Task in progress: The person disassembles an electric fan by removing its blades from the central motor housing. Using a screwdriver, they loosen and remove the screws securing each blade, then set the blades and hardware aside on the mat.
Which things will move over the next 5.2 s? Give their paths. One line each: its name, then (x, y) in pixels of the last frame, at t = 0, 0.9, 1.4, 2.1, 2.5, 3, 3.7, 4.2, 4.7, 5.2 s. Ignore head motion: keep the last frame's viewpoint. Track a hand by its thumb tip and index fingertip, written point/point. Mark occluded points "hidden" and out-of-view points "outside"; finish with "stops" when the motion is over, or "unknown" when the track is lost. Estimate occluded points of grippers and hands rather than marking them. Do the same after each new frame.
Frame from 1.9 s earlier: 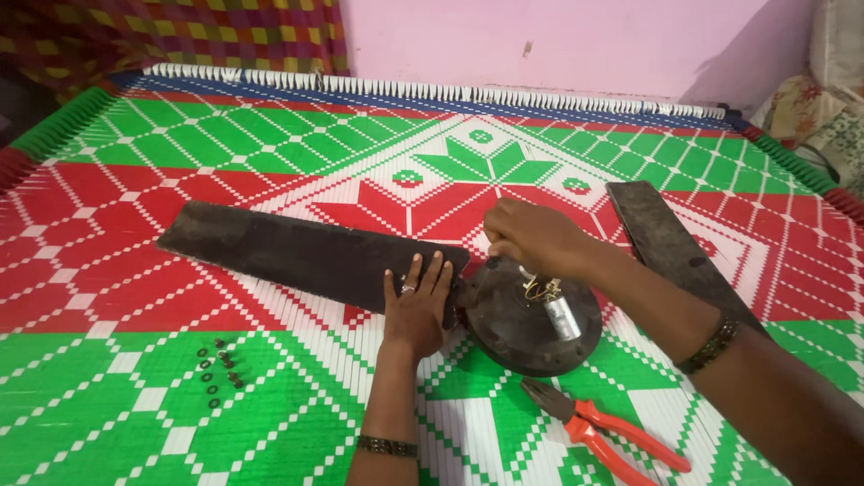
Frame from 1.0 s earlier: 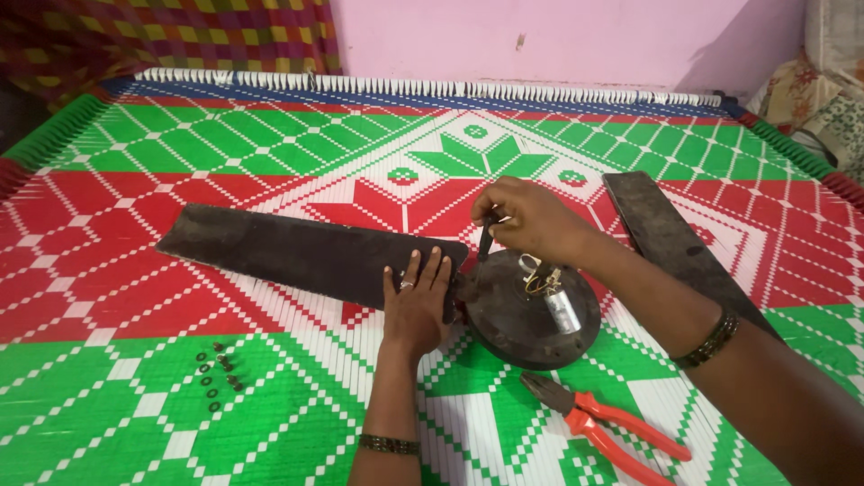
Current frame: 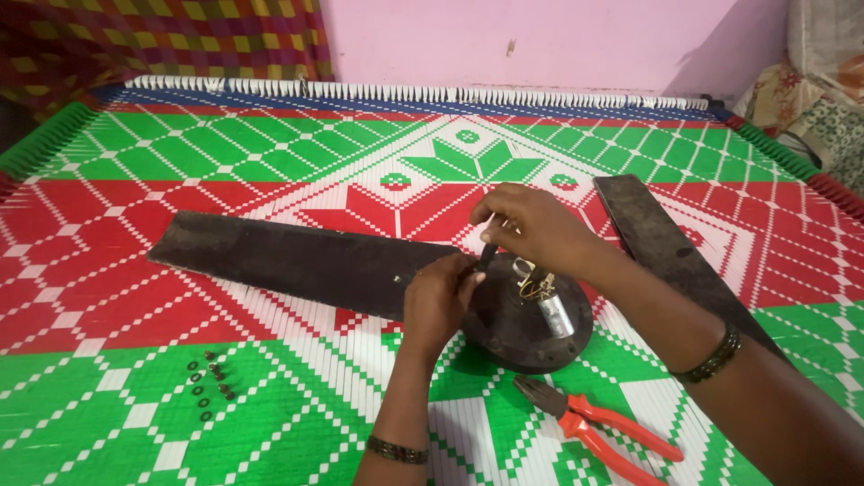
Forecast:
black-handled screwdriver: (483, 261) (475, 256) (473, 259) (476, 256) (475, 254) (469, 248) (459, 240) (449, 229) (440, 227) (441, 226)
left hand: (482, 275)/(474, 262) (479, 273)/(466, 268) (480, 277)/(465, 270) (480, 279)/(467, 272) (480, 278)/(468, 271) (476, 275)/(466, 269) (466, 266)/(457, 265) (457, 253)/(453, 254) stops
right hand: (482, 236)/(482, 221) (485, 234)/(479, 221) (485, 240)/(482, 224) (485, 237)/(471, 219) (481, 237)/(473, 213) (492, 227)/(490, 209) (468, 303)/(473, 284) (474, 279)/(476, 272) (469, 257)/(458, 248) (470, 257)/(464, 250)

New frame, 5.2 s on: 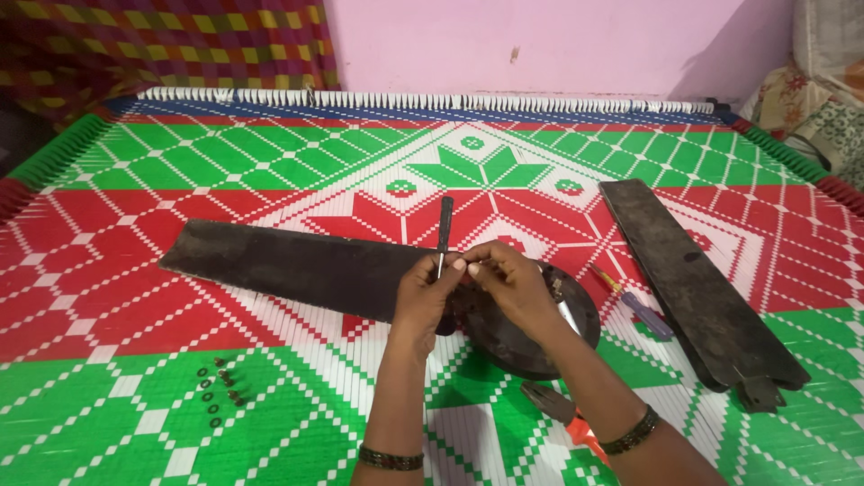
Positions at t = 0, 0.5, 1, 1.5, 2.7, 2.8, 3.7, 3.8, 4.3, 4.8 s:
black-handled screwdriver: (443, 239) (434, 237) (340, 243) (121, 328) (180, 342) (173, 343) (169, 317) (217, 315) (438, 342) (482, 423)
small dark screw: (467, 265) (474, 264) (407, 285) (254, 341) (214, 351) (216, 351) (217, 356) stops
small black washer: (463, 265) (456, 263) (364, 266) (165, 349) (194, 364) (195, 365) (199, 367) stops
left hand: (459, 264)/(460, 261) (452, 259)/(455, 258) (359, 263)/(369, 270) (166, 346)/(155, 342) (186, 355)/(170, 361) (185, 352)/(169, 359) (171, 331)/(168, 330) (217, 325)/(211, 319) (381, 319)/(380, 335) (419, 312)/(416, 308)
right hand: (472, 269)/(466, 262) (481, 268)/(481, 260) (409, 287)/(408, 275) (251, 348)/(249, 339) (217, 360)/(205, 348) (217, 360)/(207, 348) (257, 331)/(258, 320) (288, 307)/(286, 302) (422, 296)/(421, 285) (444, 394)/(444, 372)

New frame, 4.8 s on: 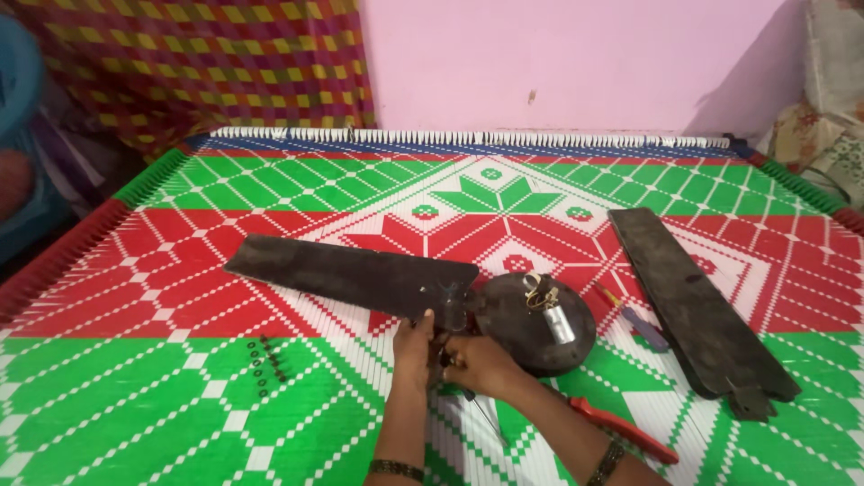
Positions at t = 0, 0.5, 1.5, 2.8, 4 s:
black fan blade: (356, 278) (362, 259) (452, 180) (713, 272) (714, 307)
left hand: (431, 311)/(430, 307) (436, 304)/(423, 286) (504, 314)/(494, 275) (711, 360)/(694, 332) (711, 378)/(689, 359)
right hand: (447, 377)/(449, 360) (446, 368)/(454, 359) (574, 272)/(563, 272) (790, 354)/(772, 338) (775, 376)/(772, 369)

